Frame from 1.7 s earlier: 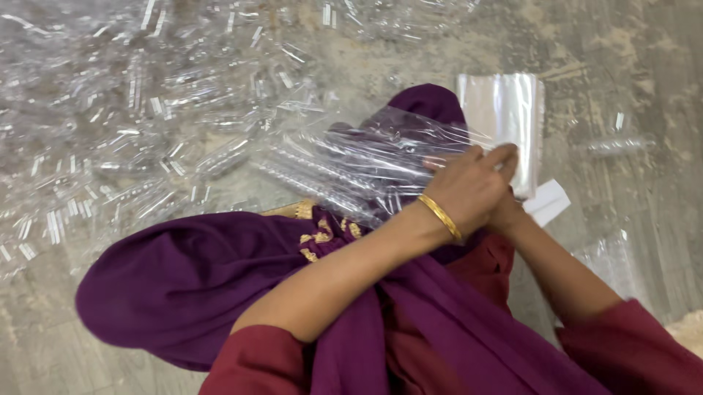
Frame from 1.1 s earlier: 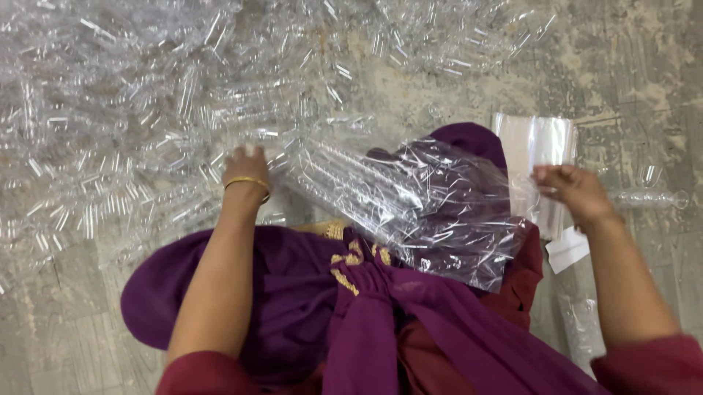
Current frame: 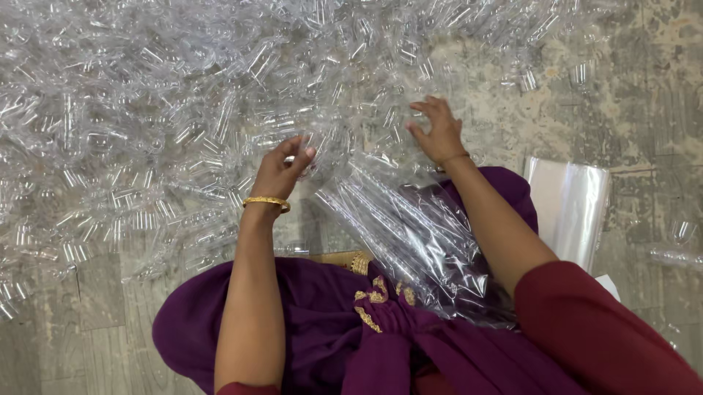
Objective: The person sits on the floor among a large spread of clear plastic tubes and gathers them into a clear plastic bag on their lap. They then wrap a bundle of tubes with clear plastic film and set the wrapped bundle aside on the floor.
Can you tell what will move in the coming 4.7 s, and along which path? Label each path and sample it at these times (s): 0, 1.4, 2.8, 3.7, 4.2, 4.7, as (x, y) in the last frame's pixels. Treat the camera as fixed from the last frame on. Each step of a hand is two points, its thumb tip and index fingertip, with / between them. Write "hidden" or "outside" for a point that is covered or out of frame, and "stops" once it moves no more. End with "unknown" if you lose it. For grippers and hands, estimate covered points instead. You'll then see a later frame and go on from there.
bunch of clear plastic tubes: (319, 143) (355, 148) (366, 142) (358, 121) (351, 133) (357, 120)
left hand: (311, 148)/(307, 137) (350, 180)/(339, 142) (342, 178)/(337, 147) (331, 167)/(319, 135) (320, 169)/(314, 138) (318, 167)/(312, 135)
right hand: (407, 131)/(410, 109) (381, 136)/(378, 125) (402, 110)/(391, 110) (406, 154)/(396, 135) (441, 98)/(443, 100) (429, 84)/(424, 80)

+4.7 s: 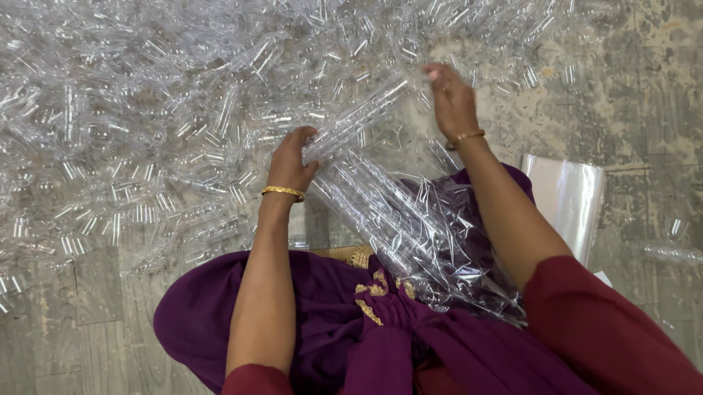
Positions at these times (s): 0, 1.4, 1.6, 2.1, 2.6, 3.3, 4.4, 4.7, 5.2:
clear plastic bag filled with rows of tubes: (406, 233) (406, 233) (406, 233) (406, 233) (392, 222) (400, 210) (429, 234) (417, 234) (390, 264)
bunch of clear plastic tubes: (358, 117) (349, 98) (368, 99) (410, 85) (598, 220) (539, 287) hidden hidden hidden
left hand: (318, 163)/(313, 131) (316, 163)/(303, 127) (322, 165)/(310, 127) (394, 166)/(398, 120) (536, 321)/(535, 299) (533, 262)/(525, 246) (143, 176)/(125, 208) (162, 179)/(137, 237) (289, 125)/(235, 105)
right hand: (429, 82)/(424, 78) (430, 59)/(447, 33) (444, 63)/(449, 39) (409, 184)/(409, 138) (570, 275)/(608, 250) (558, 330)/(584, 305) (581, 221)/(584, 212) (397, 181)/(384, 138) (377, 258)/(359, 215)

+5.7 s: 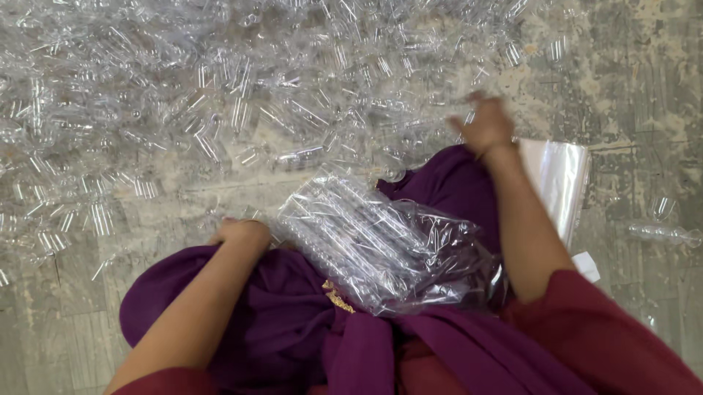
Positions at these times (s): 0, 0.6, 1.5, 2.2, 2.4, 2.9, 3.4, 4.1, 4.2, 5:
bunch of clear plastic tubes: hidden (276, 145) (307, 137) (322, 142) (305, 126) (317, 117) (324, 126) (308, 123) (315, 127) (297, 121)
left hand: (259, 231)/(246, 221) (248, 145)/(245, 123) (295, 163)/(278, 141) (321, 156)/(314, 133) (308, 144)/(293, 116) (319, 149)/(302, 119) (321, 159)/(306, 127) (287, 167)/(280, 131) (288, 168)/(287, 132) (258, 167)/(262, 125)
right hand: (447, 119)/(467, 98) (386, 117)/(389, 89) (396, 101)/(396, 92) (352, 139)/(340, 133) (364, 89)/(362, 65) (370, 96)/(349, 89) (381, 93)/(353, 74) (383, 93)/(381, 83) (374, 85)/(371, 70) (332, 81)/(326, 89)

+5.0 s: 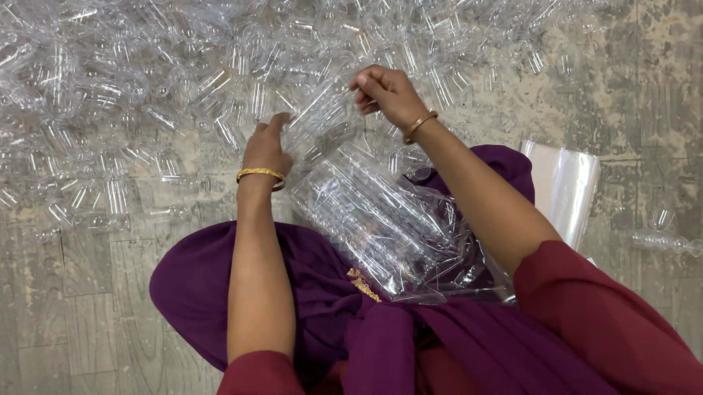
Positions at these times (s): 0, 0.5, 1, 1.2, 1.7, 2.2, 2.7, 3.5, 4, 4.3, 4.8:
clear plastic bag filled with rows of tubes: (387, 228) (387, 228) (387, 228) (387, 228) (387, 228) (387, 228) (385, 226) (389, 220) (449, 232) (445, 218) (481, 221)
bunch of clear plastic tubes: (321, 112) (305, 111) (305, 90) (310, 92) (316, 57) (373, 65) (574, 165) (542, 280) (457, 177) hidden hidden
left hand: (276, 156)/(284, 115) (267, 160)/(268, 121) (264, 155)/(265, 111) (268, 157)/(270, 114) (326, 145)/(309, 94) (335, 127)/(332, 109) (490, 321)/(500, 277) (525, 253)/(527, 233) (643, 323)/(636, 305) (621, 289)/(615, 280) (416, 300)/(409, 288)
right hand: (361, 75)/(353, 83) (380, 56)/(380, 41) (331, 105)/(332, 86) (388, 50)/(393, 35) (336, 142)/(333, 106) (377, 143)/(402, 108) (537, 224)/(586, 200) (551, 315)/(580, 295) (512, 248)/(516, 224) (623, 252)/(652, 257) (668, 163)/(661, 156)

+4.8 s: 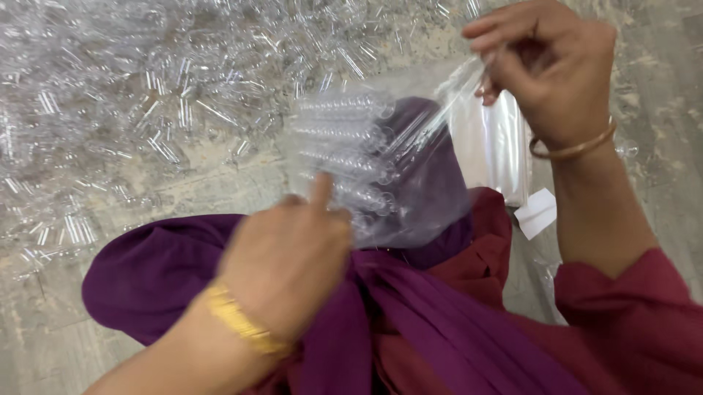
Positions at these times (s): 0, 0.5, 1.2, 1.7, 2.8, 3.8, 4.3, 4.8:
clear plastic bag filled with rows of tubes: (379, 159) (366, 84) (429, 230) (465, 266) (607, 346) (618, 261) stops
empty clear plastic bag: hidden hidden hidden hidden (476, 140) (476, 140) (481, 143) (416, 99)
left hand: (322, 242)/(318, 234) (275, 178)/(248, 176) (363, 184)/(374, 189) (426, 233)/(431, 169) (409, 135)/(387, 130) (439, 125)/(450, 105) (456, 138)/(470, 103) (368, 49)/(364, 33)
right hand: (495, 48)/(484, 44) outside (512, 198)/(499, 193) (513, 275)/(544, 267) (601, 383)/(565, 369) (459, 129)/(460, 107) (461, 136)/(468, 130) (444, 150)/(444, 144)

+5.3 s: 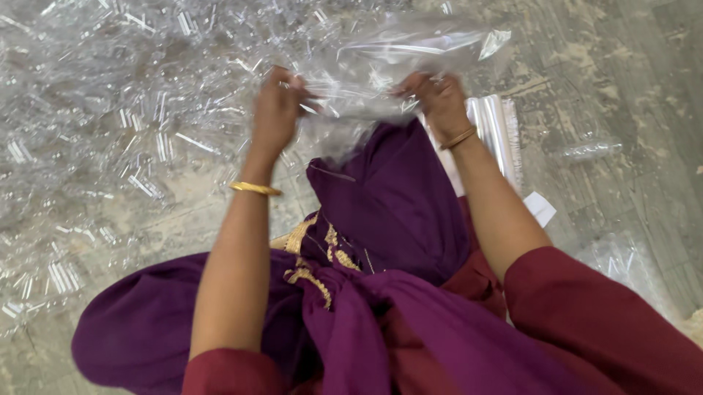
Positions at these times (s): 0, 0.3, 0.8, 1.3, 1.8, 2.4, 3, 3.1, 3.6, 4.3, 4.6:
empty clear plastic bag: (373, 71) (196, 87) (176, 110) (194, 127) (204, 148) (248, 179) (293, 105) (294, 112) (399, 174) (352, 272) (343, 234)
empty clear plastic bag: (423, 55) (468, 79) (455, 151) (438, 145) stops
left hand: (300, 76)/(303, 80) (149, 133)/(121, 102) (174, 177)/(138, 136) (209, 170)/(145, 158) (252, 148)/(248, 142) (240, 169)/(237, 148) (384, 195)/(383, 112) (397, 201)/(403, 117) (489, 287)/(566, 239) (265, 147)/(262, 120) (284, 169)/(282, 150)
right hand: (404, 88)/(400, 85) (470, 102)/(483, 97) (430, 171)/(429, 164) (308, 128)/(300, 131) (281, 147)/(288, 150) (301, 145)/(318, 138) (298, 114)/(288, 90) (262, 89)/(241, 33) (255, 101)/(250, 55) (281, 311)/(284, 308) (402, 175)/(390, 174)

